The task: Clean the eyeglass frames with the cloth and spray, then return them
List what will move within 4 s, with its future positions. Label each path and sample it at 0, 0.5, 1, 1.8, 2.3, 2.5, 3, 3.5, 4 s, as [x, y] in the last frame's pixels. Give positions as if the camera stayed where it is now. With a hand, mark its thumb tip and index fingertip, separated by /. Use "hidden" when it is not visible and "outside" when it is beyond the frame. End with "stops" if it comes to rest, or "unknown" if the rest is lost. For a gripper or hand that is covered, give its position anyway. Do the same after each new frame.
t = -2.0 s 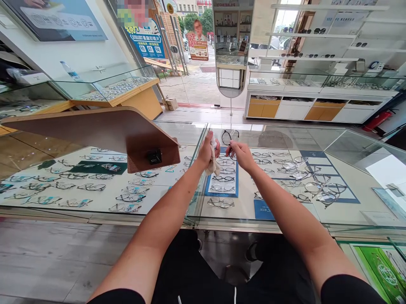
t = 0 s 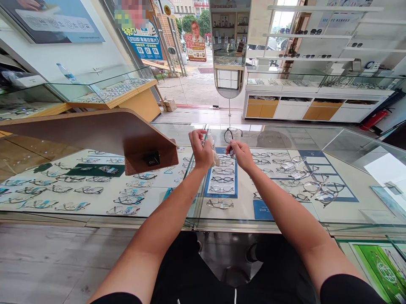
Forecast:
black round eyeglasses: [230, 142] [230, 143] [230, 142] [229, 143] [228, 143] [227, 144] [228, 144] [231, 141] [237, 136]
beige cleaning cloth: [215, 157] [222, 158] [225, 154] [226, 156] [226, 157] [226, 157] [224, 156] [225, 154] [223, 140]
left hand: [208, 142]/[205, 136] [220, 144]/[215, 137] [224, 142]/[215, 135] [226, 146]/[220, 138] [224, 148]/[220, 140] [224, 148]/[220, 141] [226, 147]/[221, 141] [228, 143]/[223, 140] [224, 134]/[220, 137]
right hand: [230, 139]/[227, 152] [229, 140]/[227, 153] [228, 142]/[228, 151] [226, 144]/[228, 154] [226, 146]/[231, 154] [226, 146]/[232, 155] [226, 147]/[231, 154] [231, 141]/[230, 150] [237, 137]/[232, 145]

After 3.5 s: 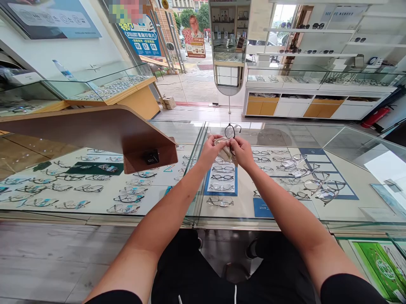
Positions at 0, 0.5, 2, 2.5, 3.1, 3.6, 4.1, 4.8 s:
black round eyeglasses: [231, 139] [237, 134] [225, 143] [227, 141] [226, 140] [226, 141] [223, 146] [228, 140]
beige cleaning cloth: [225, 152] [223, 137] [224, 137] [225, 135] [225, 135] [224, 136] stops
left hand: [228, 141]/[222, 138] [223, 132]/[220, 135] [223, 134]/[220, 134] [227, 136]/[224, 133] [224, 131]/[226, 135] [227, 135]/[225, 137] [218, 127]/[220, 140] [220, 128]/[222, 132]
right hand: [231, 139]/[230, 148] [237, 135]/[231, 143] [225, 144]/[224, 154] [228, 142]/[230, 152] [228, 141]/[228, 150] [227, 144]/[227, 154] [222, 146]/[218, 156] [229, 137]/[227, 149]

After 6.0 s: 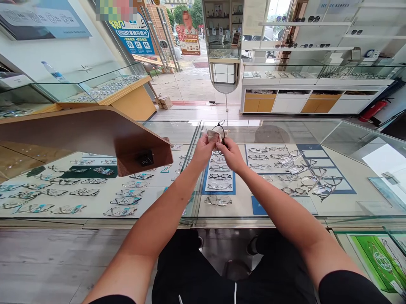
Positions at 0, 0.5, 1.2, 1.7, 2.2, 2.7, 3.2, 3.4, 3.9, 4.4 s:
black round eyeglasses: [220, 138] [219, 142] [219, 143] [216, 144] [216, 146] [215, 147] [228, 133] stops
beige cleaning cloth: [215, 136] [215, 135] [214, 136] [211, 135] [211, 136] [212, 136] [216, 142] [219, 146] [224, 146] [223, 144]
left hand: [218, 133]/[219, 135] [215, 127]/[218, 135] [214, 128]/[216, 135] [211, 125]/[215, 135] [210, 125]/[214, 135] [208, 124]/[213, 135] [215, 127]/[220, 133] [220, 130]/[226, 136] [226, 138]/[228, 140] [224, 137]/[227, 144]
right hand: [216, 143]/[220, 149] [219, 137]/[223, 148] [218, 142]/[220, 152] [214, 143]/[216, 153] [213, 144]/[213, 154] [213, 144]/[213, 155] [227, 130]/[222, 140] [229, 129]/[225, 138] unknown

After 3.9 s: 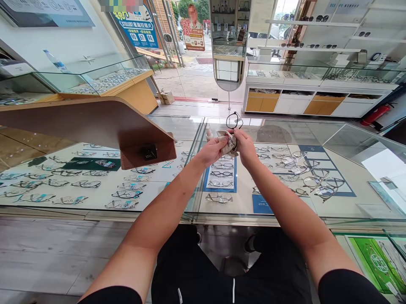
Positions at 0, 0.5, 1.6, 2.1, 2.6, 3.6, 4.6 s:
beige cleaning cloth: [228, 144] [227, 142] [229, 145] [229, 149] [230, 146] [221, 149] [222, 146]
left hand: [230, 135]/[232, 138] [229, 135]/[231, 142] [235, 140]/[233, 146] [241, 149]/[231, 153] [235, 140]/[234, 142] [229, 134]/[229, 141] [227, 130]/[232, 138]

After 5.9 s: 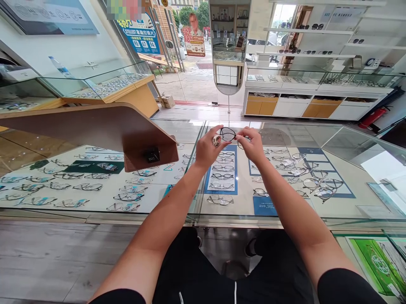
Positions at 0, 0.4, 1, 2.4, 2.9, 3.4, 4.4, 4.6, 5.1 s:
black round eyeglasses: [235, 137] [236, 136] [230, 129] [229, 109] [263, 31] outside outside [229, 14] [234, 49]
beige cleaning cloth: [216, 141] [215, 140] [211, 135] [200, 125] [174, 81] [159, 52] [156, 55] [167, 58] [192, 71]
left hand: [233, 143]/[223, 127] [232, 143]/[222, 129] [225, 132]/[219, 131] [224, 120]/[202, 104] [253, 61]/outside [227, 46]/outside [237, 100]/outside [233, 73]/outside [236, 66]/[190, 20]
right hand: [238, 136]/[236, 142] [243, 129]/[237, 137] [255, 118]/[237, 137] [268, 99]/[255, 111] [358, 40]/[345, 19] unknown

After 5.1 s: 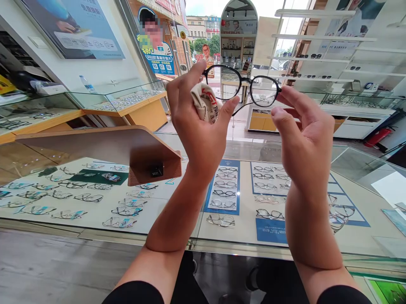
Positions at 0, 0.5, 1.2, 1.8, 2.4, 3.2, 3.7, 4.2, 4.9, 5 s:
black round eyeglasses: [244, 86] [245, 85] [250, 82] [247, 162] [249, 206] [249, 200] [247, 203] [245, 205] stops
beige cleaning cloth: [205, 103] [204, 102] [207, 108] [219, 183] [225, 223] [229, 210] [226, 211] [223, 216] stops
left hand: [245, 100]/[207, 64] [242, 101]/[207, 66] [248, 105]/[210, 65] [240, 173]/[214, 151] [240, 215]/[231, 202] [242, 206]/[234, 188] [242, 211]/[231, 192] [239, 212]/[228, 193] [239, 211]/[227, 192] [239, 211]/[227, 190]
right hand: [273, 112]/[276, 88] [276, 112]/[279, 85] [294, 108]/[294, 77] [281, 160]/[273, 154] [265, 204]/[261, 196] [268, 203]/[265, 197] [269, 208]/[265, 199] [271, 211]/[266, 204] stops

